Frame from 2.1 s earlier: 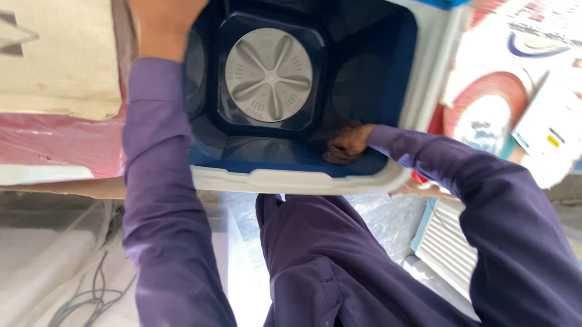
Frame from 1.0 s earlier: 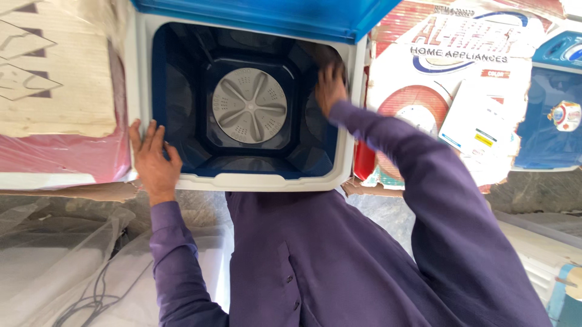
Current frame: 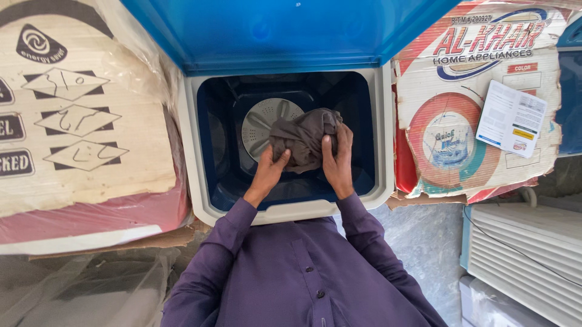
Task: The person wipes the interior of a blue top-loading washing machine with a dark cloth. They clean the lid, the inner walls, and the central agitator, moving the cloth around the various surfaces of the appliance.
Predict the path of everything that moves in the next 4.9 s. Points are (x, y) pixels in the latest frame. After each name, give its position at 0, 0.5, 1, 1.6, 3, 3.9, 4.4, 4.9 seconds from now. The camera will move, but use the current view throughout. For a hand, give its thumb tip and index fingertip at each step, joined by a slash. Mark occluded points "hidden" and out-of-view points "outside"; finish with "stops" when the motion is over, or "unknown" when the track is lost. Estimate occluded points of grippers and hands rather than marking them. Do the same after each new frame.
dark grey cloth: (305, 138) (378, 53) outside outside (282, 57) (383, 34) (338, 60) (243, 66)
left hand: (289, 154)/(291, 147) (153, 62)/(117, 41) outside outside outside outside outside outside
right hand: (318, 140)/(326, 122) (376, 71)/(409, 63) outside (203, 26)/(177, 3) (274, 77)/(260, 62) (371, 47)/(387, 24) (338, 69)/(344, 53) (243, 82)/(240, 60)

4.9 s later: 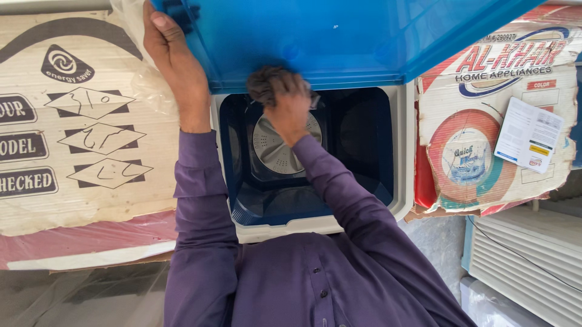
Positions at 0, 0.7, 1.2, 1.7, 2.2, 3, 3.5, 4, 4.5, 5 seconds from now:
dark grey cloth: (276, 84) (381, 86) (305, 84) (242, 126) (192, 51) (225, 97) (263, 107) (372, 103) (306, 106) (248, 119)
left hand: (160, 16)/outside (193, 71)/(189, 48) (201, 73)/(200, 52) (196, 78)/(209, 66) (199, 73)/(204, 73) (183, 71)/(197, 61) (187, 73)/(198, 58) (189, 70)/(194, 54) (189, 70)/(193, 53) (189, 72)/(200, 61)
right hand: (273, 99)/(273, 78) (380, 91)/(402, 85) (295, 89)/(328, 88) (260, 127)/(246, 100) (206, 52)/(188, 12) (231, 113)/(226, 108) (283, 111)/(263, 92) (364, 116)/(392, 84) (303, 113)/(314, 98) (271, 123)/(252, 85)

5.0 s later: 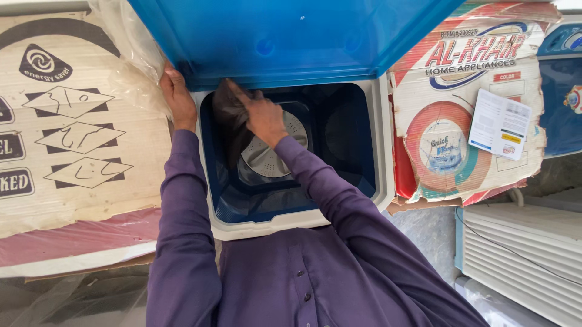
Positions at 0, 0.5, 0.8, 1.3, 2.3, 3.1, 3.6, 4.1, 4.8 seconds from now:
dark grey cloth: (231, 114) (327, 113) (356, 89) (379, 42) (348, 95) (276, 93) (357, 38) (318, 57) (274, 79)
left hand: (170, 67)/(182, 59) (164, 69)/(170, 54) (167, 67)/(172, 54) (169, 67)/(172, 52) (170, 67)/(172, 53) (166, 70)/(167, 56) stops
right hand: (254, 117)/(233, 79) (348, 111)/(369, 70) (374, 91)/(392, 60) (414, 34)/outside (368, 85)/(372, 74) (272, 109)/(297, 85) (395, 43)/(435, 38) unknown

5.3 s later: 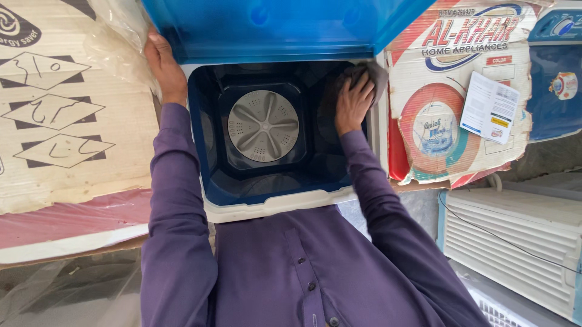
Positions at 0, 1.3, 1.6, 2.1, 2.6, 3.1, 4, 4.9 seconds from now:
dark grey cloth: (362, 80) (307, 175) (282, 177) (299, 169) (220, 172) (207, 96) (217, 133) (304, 99)
left hand: (154, 37)/(159, 20) (166, 56)/(166, 54) (168, 65)/(162, 58) (228, 175)/(230, 162) (187, 158)/(179, 135) (186, 156)/(177, 134) (187, 158)/(178, 137) (185, 159)/(176, 139)
right hand: (348, 88)/(353, 76) (317, 178)/(313, 171) (290, 184)/(281, 174) (306, 177)/(311, 170) (221, 174)/(214, 166) (211, 109)/(209, 102) (227, 145)/(226, 139) (330, 103)/(325, 80)

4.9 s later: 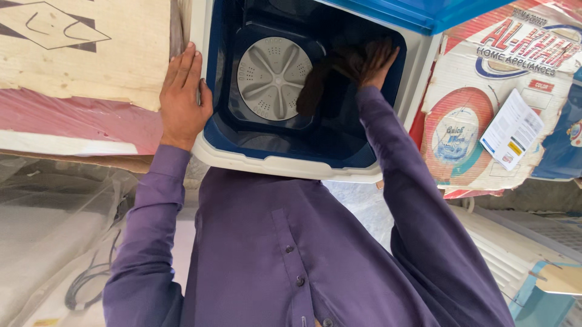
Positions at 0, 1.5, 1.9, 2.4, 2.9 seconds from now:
dark grey cloth: (336, 71) (298, 110) (326, 135) (370, 47) (317, 130)
left hand: (202, 82)/(199, 53) (316, 87)/(301, 93) (230, 81)/(235, 68) (215, 89)/(221, 71) (220, 83)/(224, 67)
right hand: (361, 84)/(365, 58) (293, 140)/(285, 110) (337, 137)/(337, 134) (371, 66)/(375, 63) (311, 137)/(309, 122)

